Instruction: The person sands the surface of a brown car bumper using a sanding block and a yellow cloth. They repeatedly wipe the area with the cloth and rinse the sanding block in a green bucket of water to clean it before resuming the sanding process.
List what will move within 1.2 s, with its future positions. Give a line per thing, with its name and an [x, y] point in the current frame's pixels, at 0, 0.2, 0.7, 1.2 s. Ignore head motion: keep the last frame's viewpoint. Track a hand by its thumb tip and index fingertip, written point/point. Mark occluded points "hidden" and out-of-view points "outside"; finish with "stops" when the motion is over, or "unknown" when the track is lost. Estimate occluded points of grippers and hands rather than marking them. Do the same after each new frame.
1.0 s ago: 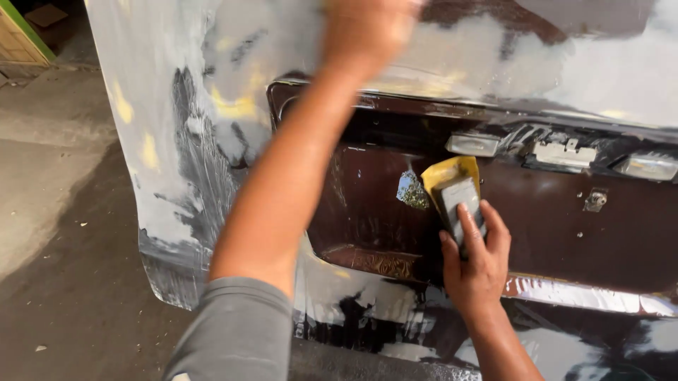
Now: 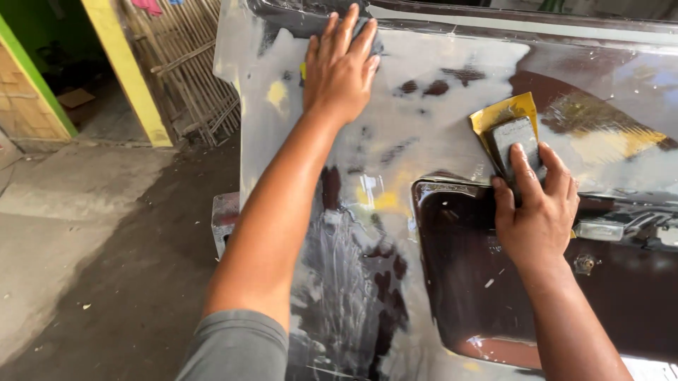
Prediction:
grey sanding block with yellow sandpaper: [513, 140] [518, 146] [512, 156] [470, 165]
yellow and dark grey wiping cloth: [341, 51] [359, 192] [333, 85] [360, 245]
left hand: [377, 67]/[375, 31] [407, 199]/[420, 167] [372, 90]/[372, 52] [382, 255]/[403, 237]
right hand: [498, 183]/[514, 153] [496, 188]/[519, 159] [487, 200]/[510, 165] [462, 207]/[472, 174]

